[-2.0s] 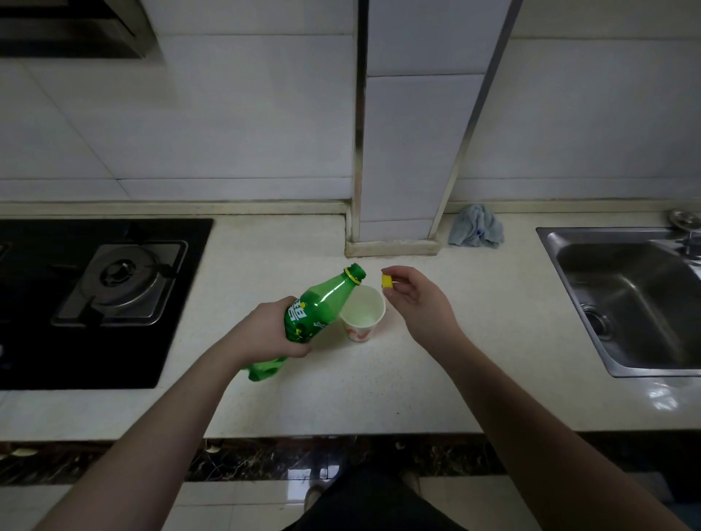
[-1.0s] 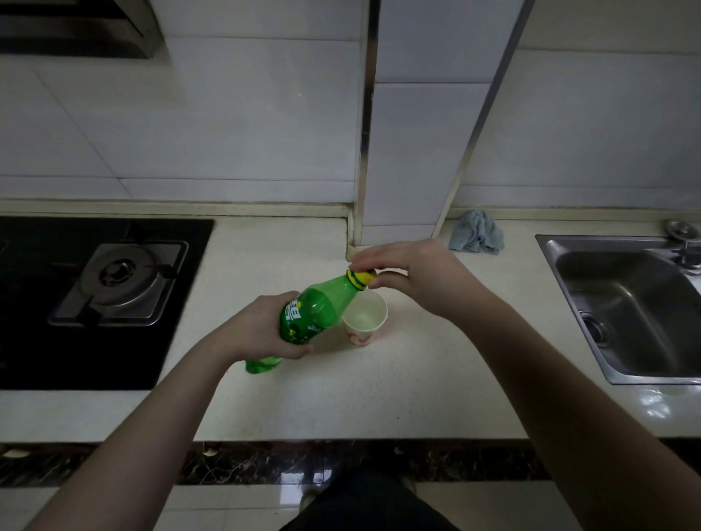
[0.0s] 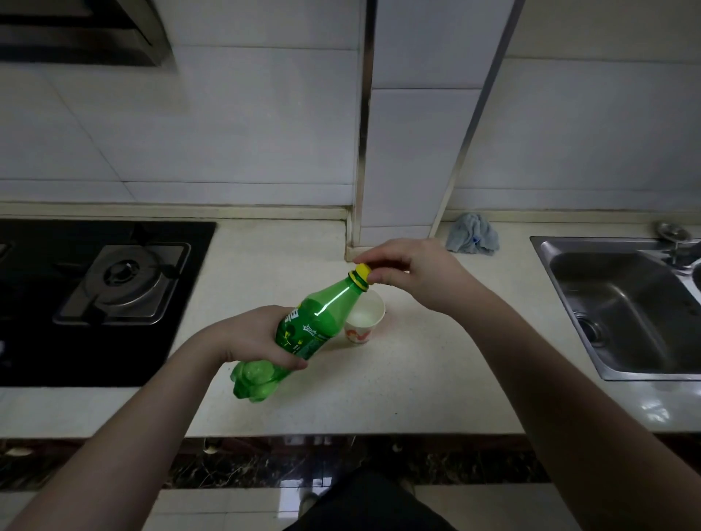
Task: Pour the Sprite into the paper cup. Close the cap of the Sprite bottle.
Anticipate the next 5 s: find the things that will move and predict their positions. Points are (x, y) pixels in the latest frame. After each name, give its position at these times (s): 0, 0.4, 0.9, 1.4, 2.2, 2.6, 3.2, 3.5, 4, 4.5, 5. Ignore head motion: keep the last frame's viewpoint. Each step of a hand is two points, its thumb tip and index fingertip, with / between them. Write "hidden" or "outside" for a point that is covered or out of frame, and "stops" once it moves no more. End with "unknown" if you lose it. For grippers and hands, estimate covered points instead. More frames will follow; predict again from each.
green Sprite bottle: (301, 335) (298, 351) (300, 354) (303, 349) (300, 325) (304, 318) (297, 303) (309, 316) (298, 296) (297, 289) (281, 271)
yellow bottle cap: (361, 272) (363, 285) (362, 287) (357, 282) (354, 275) (350, 264) (365, 282) (353, 269) (336, 249) (320, 231) (264, 196)
left hand: (305, 366)/(311, 341) (292, 384)/(309, 366) (299, 387)/(312, 370) (303, 384)/(315, 363) (302, 358)/(308, 325) (309, 353)/(305, 322) (297, 326)/(289, 289) (308, 348)/(309, 317) (303, 317)/(291, 277) (312, 311)/(298, 286) (311, 288)/(291, 272)
right hand: (369, 272)/(354, 257) (371, 289)/(350, 269) (368, 289)/(353, 273) (378, 252)/(367, 277) (362, 278)/(345, 262) (352, 267)/(347, 257) (359, 258)/(375, 292) (355, 264)/(371, 278) (352, 245)/(370, 272) (350, 226)/(345, 264) (342, 249)/(338, 231)

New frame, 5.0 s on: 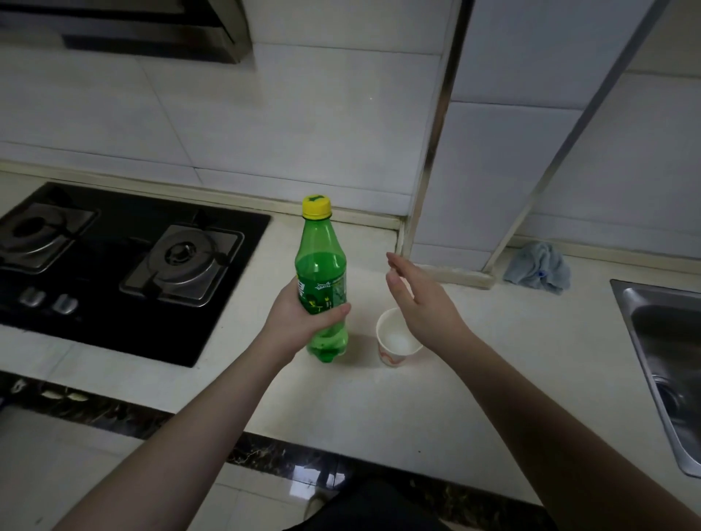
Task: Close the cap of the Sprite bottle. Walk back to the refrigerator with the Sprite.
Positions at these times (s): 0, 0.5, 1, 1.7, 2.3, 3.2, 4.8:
green Sprite bottle: (322, 285) (295, 311) (132, 420) outside outside outside hidden
yellow bottle cap: (317, 206) (266, 232) (58, 339) outside outside outside hidden
left hand: (349, 310)/(333, 286) (332, 331)/(307, 312) (189, 425)/(152, 399) outside outside outside unknown
right hand: (389, 273)/(388, 251) (368, 304)/(362, 274) (227, 390)/(221, 338) outside outside outside outside

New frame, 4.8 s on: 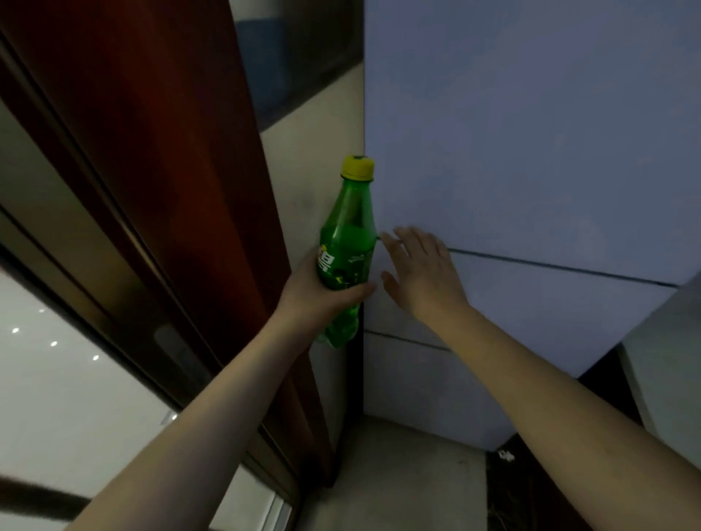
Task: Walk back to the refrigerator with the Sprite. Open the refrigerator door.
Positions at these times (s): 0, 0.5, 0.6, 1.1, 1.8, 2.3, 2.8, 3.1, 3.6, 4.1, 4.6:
green Sprite bottle: (345, 258) (335, 178) (331, 174) (327, 188) (325, 281) (265, 447) outside outside hidden outside (436, 368)
yellow bottle cap: (357, 168) (326, 72) (317, 68) (314, 78) (305, 149) (195, 351) hidden hidden hidden hidden (502, 273)
upper refrigerator door: (526, 131) (526, 131) (526, 131) (533, 65) (623, 103) outside hidden hidden hidden outside outside
left hand: (372, 286)/(351, 249) (372, 199)/(340, 178) (368, 195)/(335, 175) (364, 210)/(338, 183) (373, 301)/(336, 271) (340, 486)/(306, 384) outside outside unknown
right hand: (387, 273)/(391, 235) (359, 202)/(354, 180) (363, 200)/(362, 182) (366, 206)/(374, 189) (354, 251)/(358, 233) (377, 328)/(380, 329) outside/(492, 496) outside outside outside (535, 380)/(558, 324)

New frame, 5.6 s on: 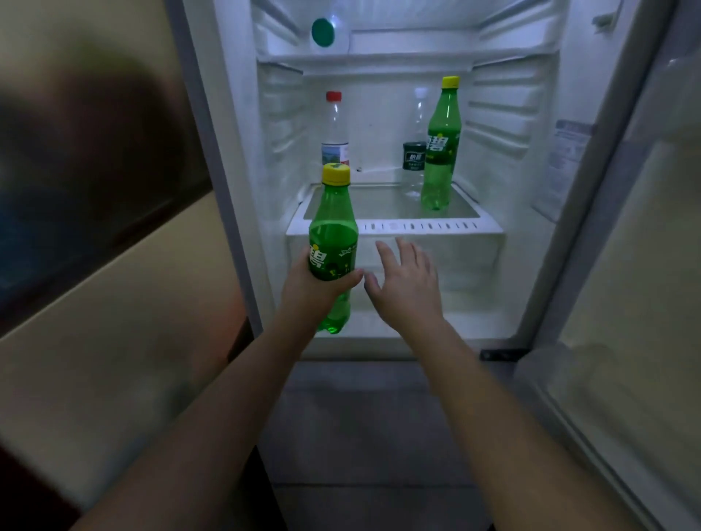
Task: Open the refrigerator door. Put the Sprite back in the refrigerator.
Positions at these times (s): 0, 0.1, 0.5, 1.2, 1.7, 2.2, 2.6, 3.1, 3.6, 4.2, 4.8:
green Sprite bottle: (333, 253) (334, 232) (341, 163) (355, 152) stops
yellow bottle cap: (335, 174) (336, 153) (336, 79) (352, 84) stops
left hand: (362, 272)/(339, 252) (362, 251)/(340, 232) (369, 181)/(355, 170) (382, 158)/(355, 156) (362, 171)/(328, 159) (355, 221)/(342, 202) (344, 273)/(324, 247) (326, 451)/(314, 374) outside unknown
right hand: (369, 271)/(383, 239) (368, 252)/(382, 223) (371, 210)/(386, 185) (375, 176)/(391, 156) (370, 182)/(386, 160) (374, 212)/(390, 188) (369, 258)/(386, 224) (383, 423)/(411, 365) outside unknown

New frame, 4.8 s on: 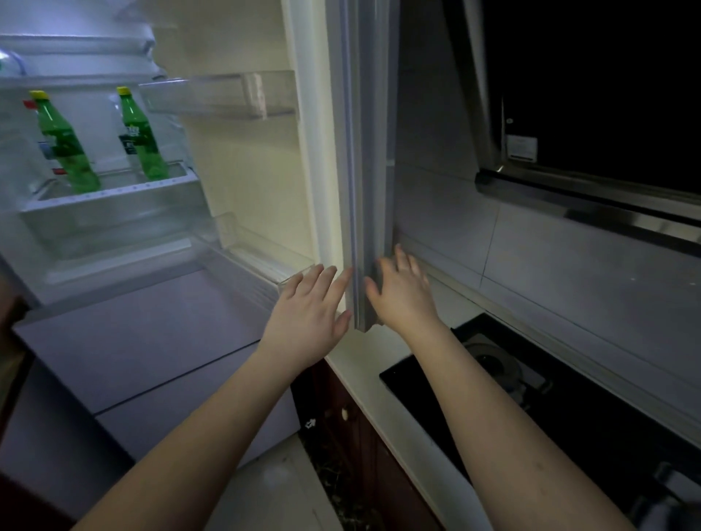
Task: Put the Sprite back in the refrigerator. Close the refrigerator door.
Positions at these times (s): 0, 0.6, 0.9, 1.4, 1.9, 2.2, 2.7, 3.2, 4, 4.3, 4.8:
upper refrigerator door: (290, 148) (284, 165) (230, 178) (141, 186) (95, 162) (71, 158) (82, 152) (104, 148) (77, 165) stops
left hand: (346, 309)/(340, 273) (329, 308)/(324, 278) (298, 308)/(295, 279) (157, 353)/(157, 307) (31, 370)/(13, 313) (13, 335)/outside (29, 293)/(14, 253) (53, 267)/(33, 236) (73, 287)/(56, 267) (72, 307)/(64, 287) (140, 336)/(145, 316)
right hand: (369, 275)/(381, 257) (351, 294)/(357, 302) (320, 293)/(316, 296) (193, 321)/(193, 304) (75, 318)/(82, 285) (44, 313)/(51, 280) (44, 303)/(47, 267) (65, 275)/(64, 244) (91, 276)/(93, 249) (89, 295)/(102, 266) (159, 321)/(177, 290)

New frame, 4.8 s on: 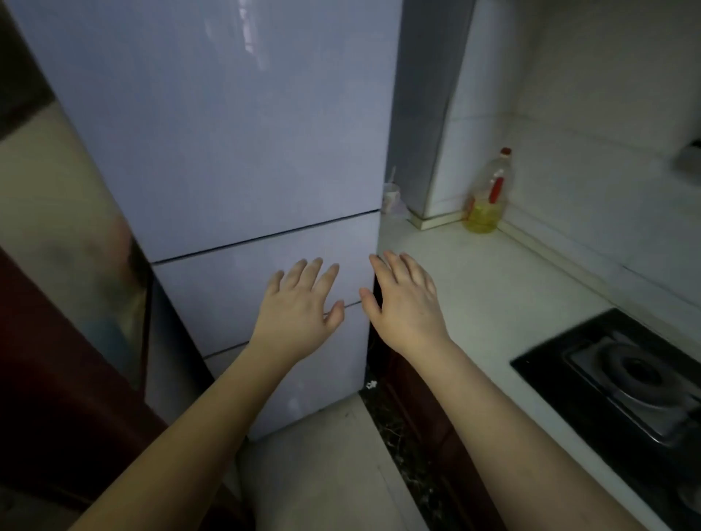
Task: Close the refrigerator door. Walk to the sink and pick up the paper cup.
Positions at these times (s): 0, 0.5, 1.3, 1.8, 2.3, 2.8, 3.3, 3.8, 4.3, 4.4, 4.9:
left hand: (339, 303)/(326, 277) (541, 397)/(526, 350) outside unknown
right hand: (364, 288)/(375, 253) (579, 386)/(601, 344) unknown

